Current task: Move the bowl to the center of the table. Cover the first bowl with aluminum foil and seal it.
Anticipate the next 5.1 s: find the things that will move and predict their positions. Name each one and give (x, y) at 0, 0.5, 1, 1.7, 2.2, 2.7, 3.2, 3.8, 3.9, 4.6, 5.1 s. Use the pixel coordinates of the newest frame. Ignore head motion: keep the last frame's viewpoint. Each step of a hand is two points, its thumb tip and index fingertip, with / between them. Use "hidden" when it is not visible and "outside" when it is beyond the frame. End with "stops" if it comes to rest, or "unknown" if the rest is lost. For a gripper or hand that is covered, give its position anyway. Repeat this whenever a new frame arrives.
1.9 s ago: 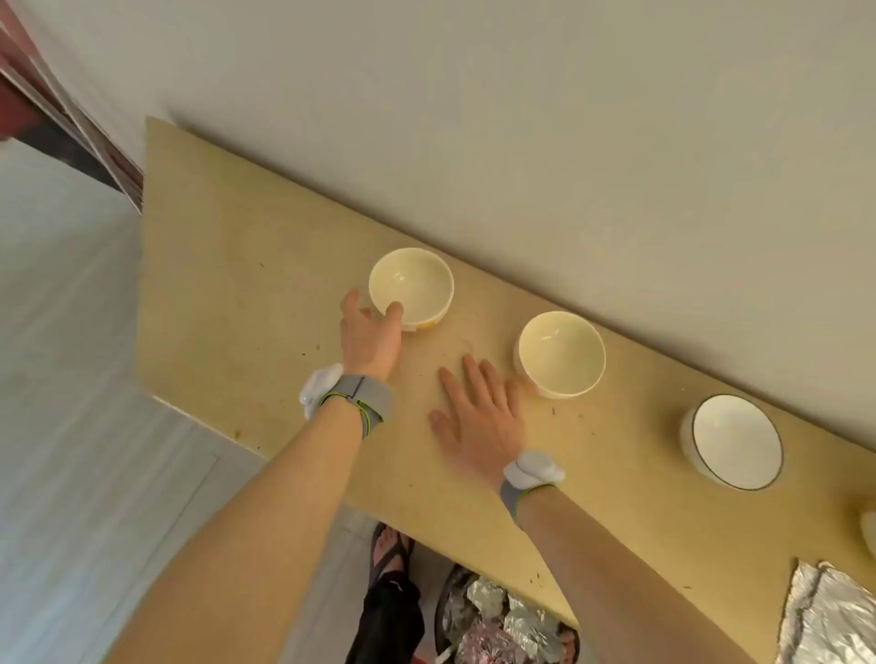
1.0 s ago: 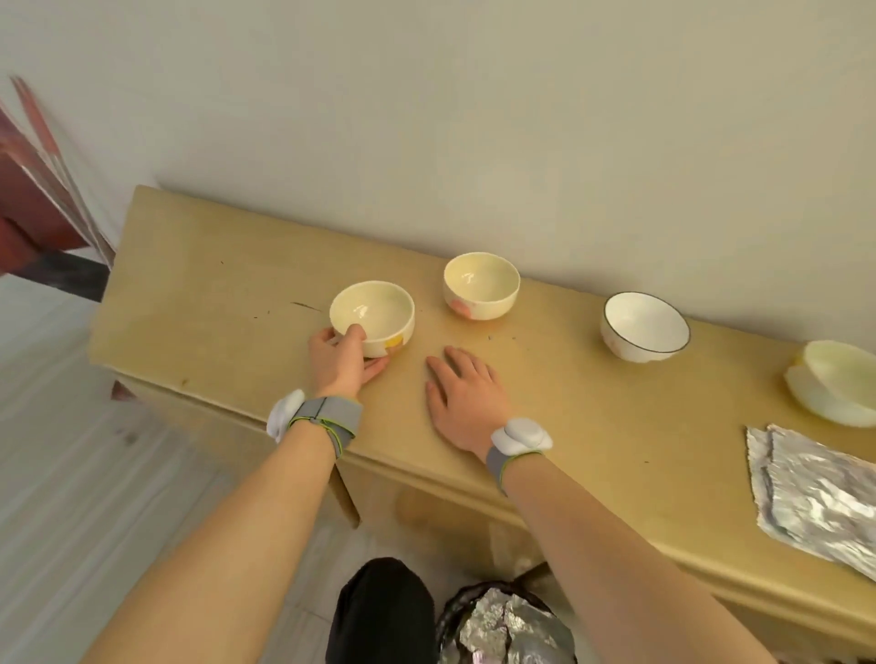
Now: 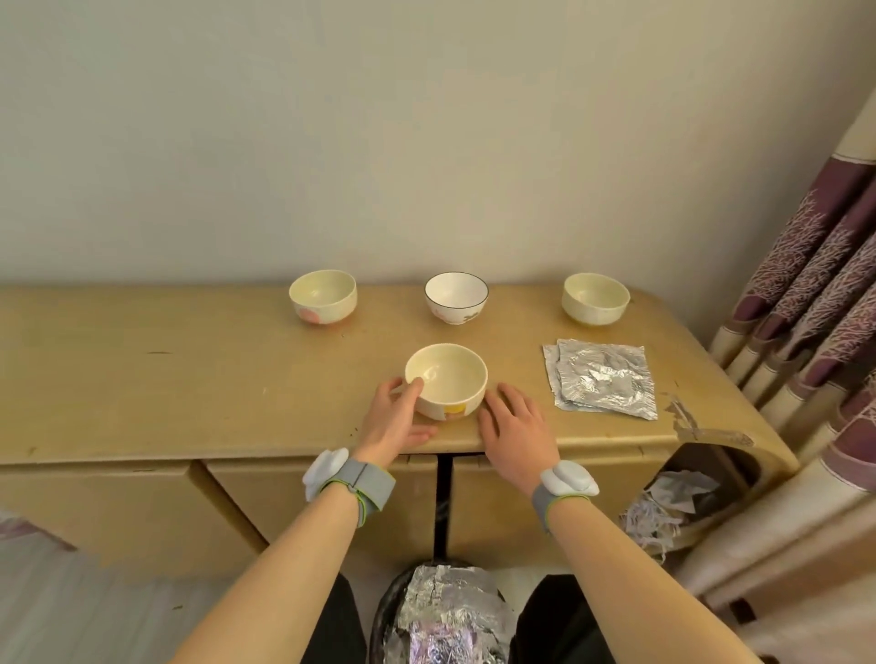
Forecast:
aluminum foil sheet: (605, 376) (605, 376) (604, 373) (460, 321) (452, 366) (445, 345) (441, 380) (446, 378) stops
left hand: (421, 381)/(408, 379) (404, 413)/(393, 387) (404, 413)/(393, 388) (403, 290)/(409, 314) (405, 318)/(408, 338) (401, 302)/(403, 318) (400, 344)/(397, 358) (401, 335)/(406, 360) (398, 331)/(389, 343) (435, 358)/(435, 332) (437, 357)/(435, 331)
right hand: (486, 412)/(488, 402) (536, 399)/(537, 377) (582, 392)/(587, 404) (516, 272)/(510, 297) (524, 311)/(511, 345) (493, 302)/(484, 330) (482, 338)/(483, 353) (482, 335)/(483, 355) (492, 331)/(500, 341) (460, 354)/(461, 330) (459, 352)/(461, 341)

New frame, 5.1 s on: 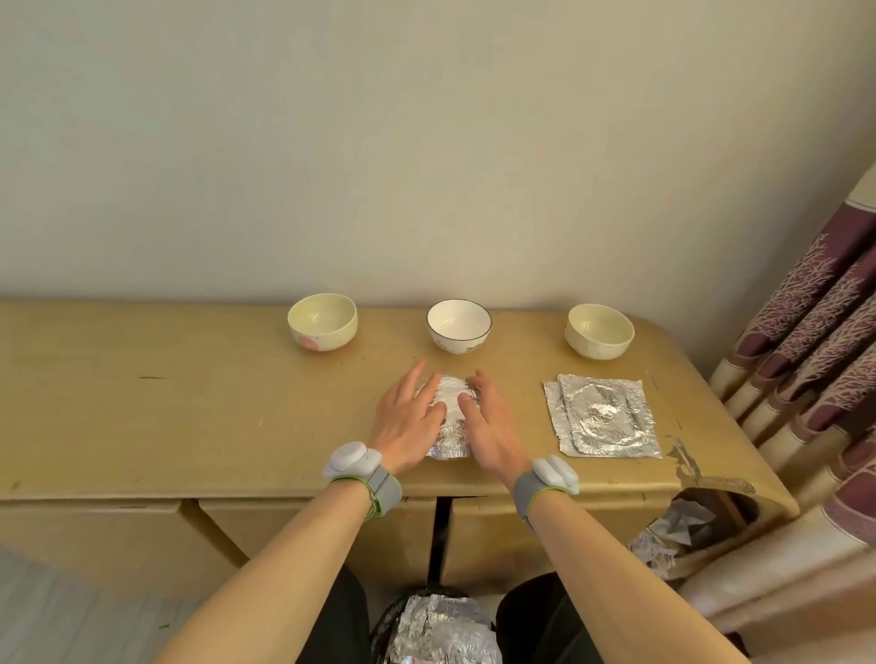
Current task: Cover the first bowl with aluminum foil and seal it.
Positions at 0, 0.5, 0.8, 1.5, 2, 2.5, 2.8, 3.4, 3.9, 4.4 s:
left hand: (440, 399)/(438, 369) (393, 398)/(398, 406) (381, 382)/(393, 393) (433, 398)/(429, 373) (436, 407)/(429, 378) (395, 401)/(383, 386) (377, 405)/(383, 418) (427, 397)/(417, 372) (429, 405)/(428, 380) (429, 406)/(430, 384)
right hand: (462, 396)/(464, 380) (509, 400)/(500, 408) (506, 415)/(497, 426) (457, 389)/(450, 374) (452, 390)/(455, 376) (491, 379)/(488, 386) (492, 398)/(488, 412) (464, 391)/(460, 377) (458, 395)/(445, 381) (459, 394)/(446, 382)

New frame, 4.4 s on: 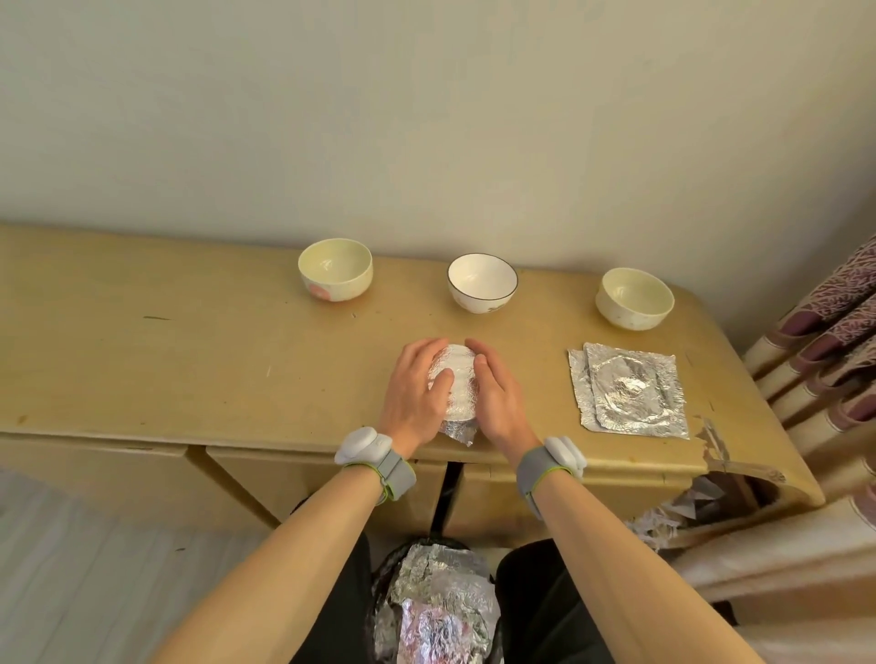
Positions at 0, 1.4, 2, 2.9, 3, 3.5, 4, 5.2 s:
left hand: (446, 368)/(448, 344) (432, 343)/(434, 327) (430, 345)/(456, 345) (424, 341)/(442, 343) (420, 339)/(437, 341) (387, 356)/(402, 376) (410, 341)/(414, 346) (425, 351)/(441, 347)
right hand: (478, 357)/(465, 342) (493, 343)/(486, 332) (471, 346)/(448, 345) (483, 335)/(464, 351) (490, 337)/(473, 351) (509, 360)/(500, 375) (511, 364)/(508, 392) (477, 343)/(450, 354)

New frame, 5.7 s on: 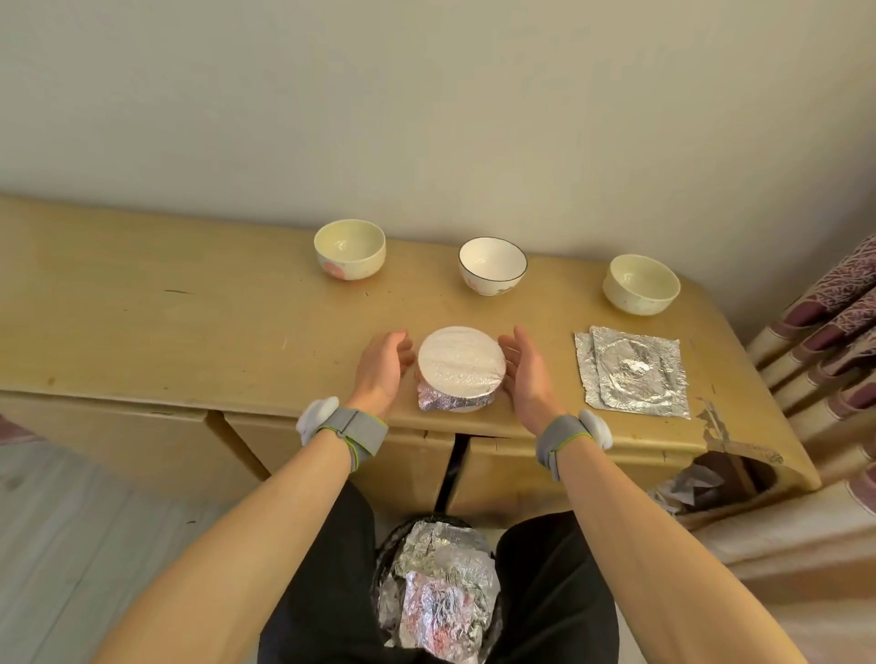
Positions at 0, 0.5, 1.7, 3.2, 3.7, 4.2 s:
left hand: (400, 336)/(411, 339) (404, 331)/(414, 350) (454, 327)/(465, 314) (406, 350)/(419, 357) (405, 333)/(416, 348) (447, 324)/(439, 306)
right hand: (513, 332)/(493, 343) (515, 352)/(508, 367) (482, 324)/(465, 318) (522, 334)/(499, 348) (511, 352)/(508, 370) (509, 328)/(499, 325)

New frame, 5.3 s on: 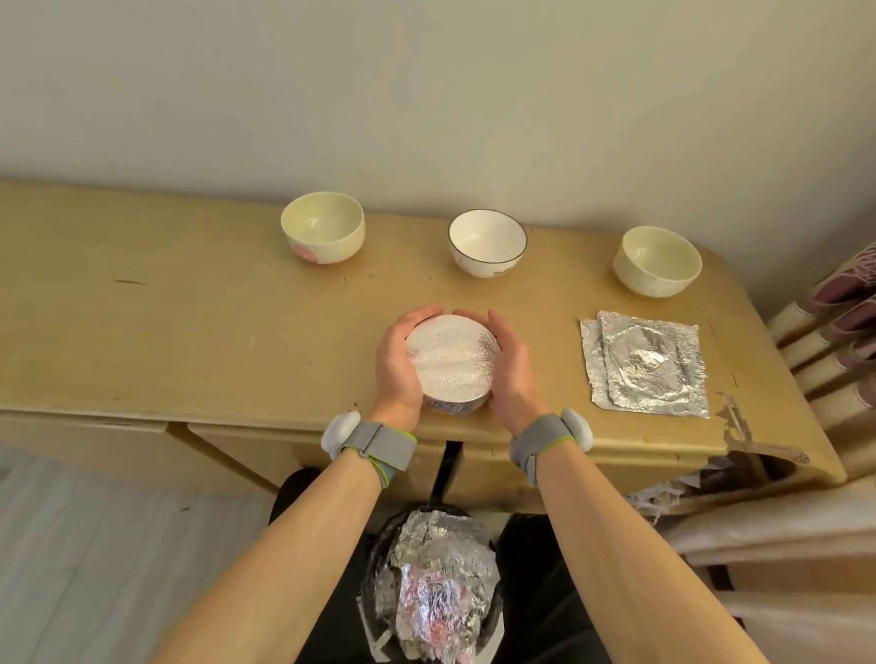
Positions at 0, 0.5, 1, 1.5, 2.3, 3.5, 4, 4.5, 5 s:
left hand: (415, 321)/(439, 310) (404, 322)/(427, 316) (398, 346)/(421, 362) (385, 342)/(387, 360) (433, 317)/(457, 309) (396, 335)/(411, 345) (386, 321)/(390, 330) (426, 314)/(448, 308) (394, 325)/(416, 323)
right hand: (488, 316)/(455, 320) (504, 307)/(467, 323) (512, 357)/(502, 369) (522, 340)/(513, 342) (487, 326)/(470, 314) (523, 351)/(509, 362) (511, 330)/(502, 325) (485, 326)/(469, 311) (509, 322)/(484, 328)

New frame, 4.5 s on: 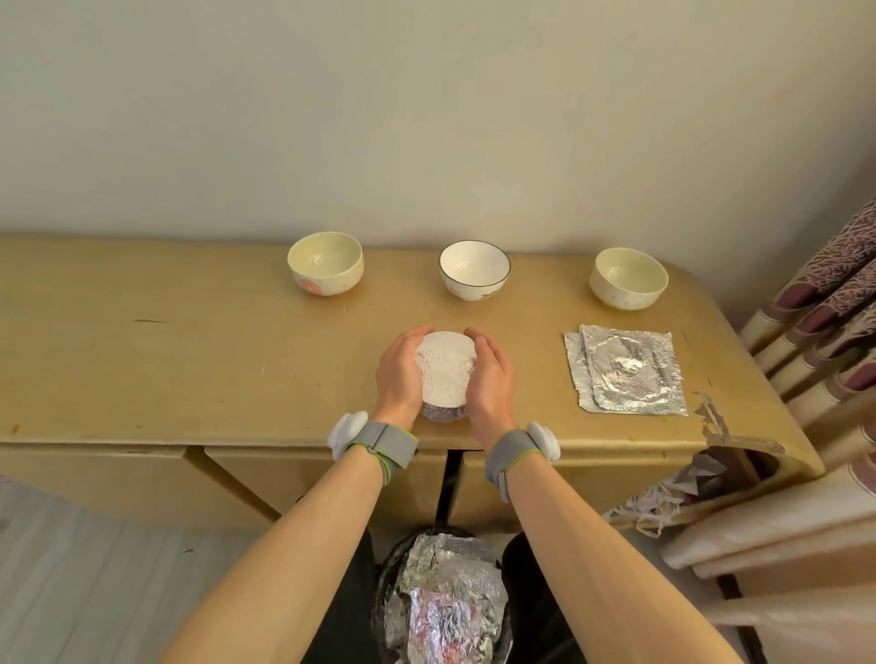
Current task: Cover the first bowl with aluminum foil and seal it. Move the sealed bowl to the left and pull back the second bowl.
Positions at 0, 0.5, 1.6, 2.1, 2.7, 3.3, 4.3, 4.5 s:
cream bowl with yellow pattern: (445, 375) (446, 377) (375, 359) (280, 334) (224, 274) (237, 252) (253, 265) (253, 265)
cream bowl with pink pattern: (326, 263) (326, 263) (326, 263) (326, 263) (327, 262) (348, 280) (462, 374) (462, 373)
aluminum foil sheet: (445, 368) (446, 370) (374, 351) (278, 326) (221, 268) (234, 246) (251, 257) (251, 257)
left hand: (423, 334)/(443, 327) (394, 346)/(414, 344) (370, 375)/(374, 387) (276, 349)/(278, 363) (227, 289)/(235, 302) (240, 263)/(256, 281) (405, 407)/(399, 362) (405, 407)/(396, 361)
right hand: (477, 343)/(462, 330) (499, 338)/(476, 346) (419, 345)/(409, 355) (355, 345)/(369, 337) (337, 258)/(374, 268) (364, 290)/(373, 287) (497, 378)/(497, 372) (541, 359)/(544, 359)

